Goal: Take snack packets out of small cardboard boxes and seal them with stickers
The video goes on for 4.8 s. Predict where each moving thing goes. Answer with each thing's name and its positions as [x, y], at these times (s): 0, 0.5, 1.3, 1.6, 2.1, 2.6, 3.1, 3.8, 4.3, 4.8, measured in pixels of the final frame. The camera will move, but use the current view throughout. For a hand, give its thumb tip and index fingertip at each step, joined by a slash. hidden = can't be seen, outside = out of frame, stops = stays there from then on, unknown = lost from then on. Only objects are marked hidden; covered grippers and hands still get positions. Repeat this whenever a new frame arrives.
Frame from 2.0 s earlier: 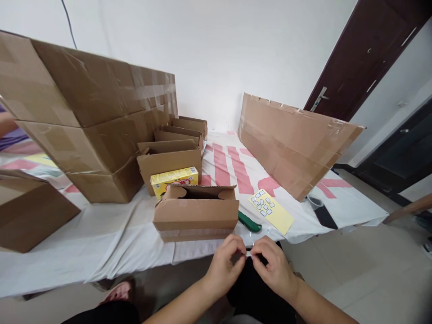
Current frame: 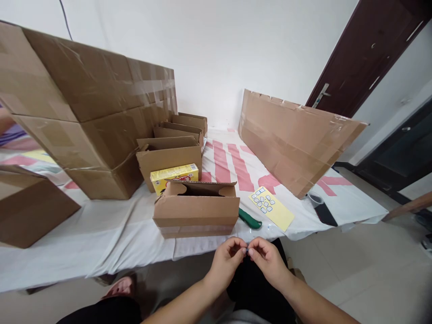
left hand: [250, 248]/[246, 250] [245, 247]/[245, 247] [243, 250]/[247, 251] [242, 249]/[247, 250] [241, 252]/[246, 254] [243, 251]/[246, 251] [241, 250]/[244, 253] [243, 247]/[241, 248] [244, 250]/[243, 252] [243, 257]/[251, 255]
right hand: [248, 249]/[249, 254] [249, 250]/[245, 252] [248, 247]/[247, 253] [248, 248]/[246, 253] [247, 250]/[246, 255] [245, 250]/[244, 255] [248, 249]/[249, 254] [267, 211]/[267, 210] [268, 210]/[269, 208] [252, 228]/[254, 243]

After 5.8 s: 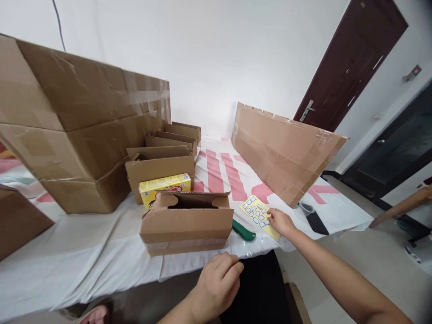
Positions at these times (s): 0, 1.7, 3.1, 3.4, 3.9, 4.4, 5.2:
small brown cardboard box: [188, 224] [197, 233] [166, 210] [166, 210] [166, 210] [140, 207] [164, 176]
blue snack packet: hidden hidden [192, 159] [179, 143] [210, 230] [170, 238] [168, 236]
left hand: [234, 270]/[243, 268] [157, 244]/[160, 248] [182, 163]/[173, 142] [174, 145]/[164, 134] [146, 246]/[146, 256] [116, 233]/[78, 217] [150, 192]/[124, 182]
right hand: [270, 218]/[267, 215] [207, 222]/[206, 226] [209, 144]/[208, 147] [197, 147]/[201, 136] [225, 228]/[218, 208] [181, 236]/[184, 218] [179, 237]/[183, 221]

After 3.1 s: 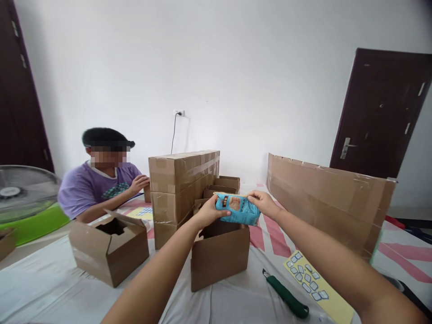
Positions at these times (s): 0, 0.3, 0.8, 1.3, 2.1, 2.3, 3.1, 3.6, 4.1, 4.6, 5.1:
small brown cardboard box: [220, 252] [220, 252] [220, 252] [201, 247] [216, 222] [215, 223] [217, 209] stops
blue snack packet: [238, 209] [229, 197] [253, 279] [218, 283] [217, 283] [217, 284] [214, 246] [211, 243] [212, 233] [215, 226] [215, 228]
small blue-edged white sticker: hidden hidden hidden hidden hidden hidden hidden hidden [252, 224] [315, 266] hidden
left hand: [232, 212]/[226, 196] [227, 199]/[220, 191] [206, 282]/[204, 294] [184, 269]/[168, 250] [205, 235]/[190, 225] [202, 236]/[189, 229] [205, 250]/[216, 233] [208, 253]/[222, 232] [210, 244]/[221, 221] [217, 237]/[220, 221] [222, 277]/[221, 263]
right hand: [249, 196]/[248, 198] [241, 199]/[243, 189] [267, 280]/[259, 257] [228, 284]/[229, 265] [226, 286]/[228, 268] [226, 286]/[228, 269] [235, 260]/[238, 251] [233, 222]/[234, 221] [253, 221]/[253, 222] [309, 258]/[310, 260] [333, 281]/[331, 279]

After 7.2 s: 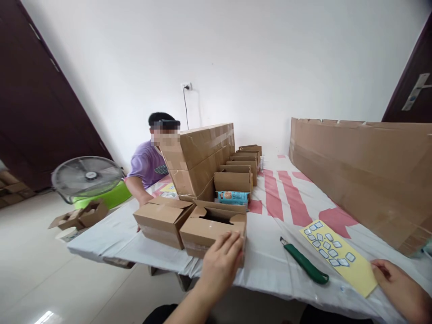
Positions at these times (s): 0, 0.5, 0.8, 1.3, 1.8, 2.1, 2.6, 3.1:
small brown cardboard box: [215, 230] [240, 236] [241, 238] [241, 238] [240, 242] [238, 243] [238, 238] [236, 238]
green utility knife: [305, 262] [305, 262] [305, 262] [299, 258] [235, 213] [228, 219] [296, 230] [289, 269]
left hand: [239, 253]/[245, 240] [221, 218]/[220, 202] [215, 220]/[222, 220] [210, 222]/[218, 219] [209, 224]/[213, 212] [209, 224]/[214, 214] [207, 223]/[215, 220] [207, 223]/[215, 223]

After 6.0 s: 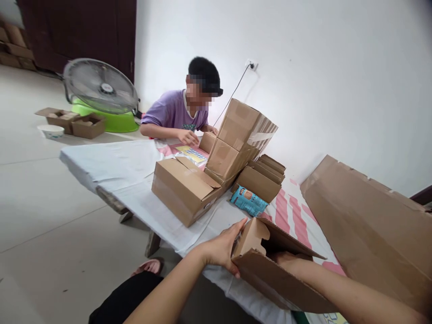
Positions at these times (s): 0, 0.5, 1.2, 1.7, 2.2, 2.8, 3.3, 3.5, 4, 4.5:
small brown cardboard box: [280, 268] [280, 266] [261, 229] [259, 220] [282, 216] stops
green and white tube-shaped packet: hidden hidden [286, 215] [282, 227] [269, 208] [272, 209] [279, 207] [271, 226] [239, 228] [243, 225]
left hand: [239, 282]/[245, 218] [242, 282]/[246, 220] [233, 241]/[232, 200] [235, 215]/[230, 209] [262, 211]/[258, 194] [264, 206]/[258, 193] [275, 203]/[268, 189] [266, 224]/[261, 205] [225, 228]/[231, 214] [227, 226]/[228, 219]

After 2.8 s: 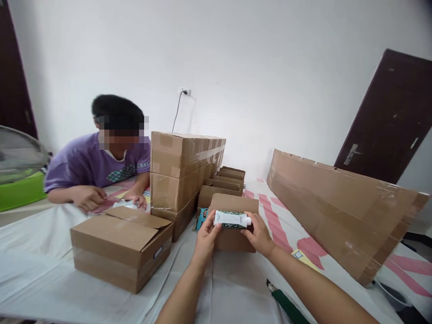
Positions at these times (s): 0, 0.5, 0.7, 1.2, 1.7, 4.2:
green and white tube-shaped packet: [232, 220] [240, 215] [238, 237] [210, 255] [211, 249] [197, 229]
small taped cardboard box with label: [122, 247] [122, 247] [122, 247] [122, 247] [122, 247] [132, 256]
left hand: [220, 221]/[217, 209] [232, 213]/[226, 202] [230, 238]/[223, 219] [193, 263]/[198, 244] [198, 259]/[196, 251] [168, 240]/[173, 240]
right hand: [244, 229]/[244, 215] [250, 223]/[253, 210] [248, 248]/[254, 228] [231, 253]/[241, 229] [224, 264]/[216, 250] [175, 273]/[177, 233]

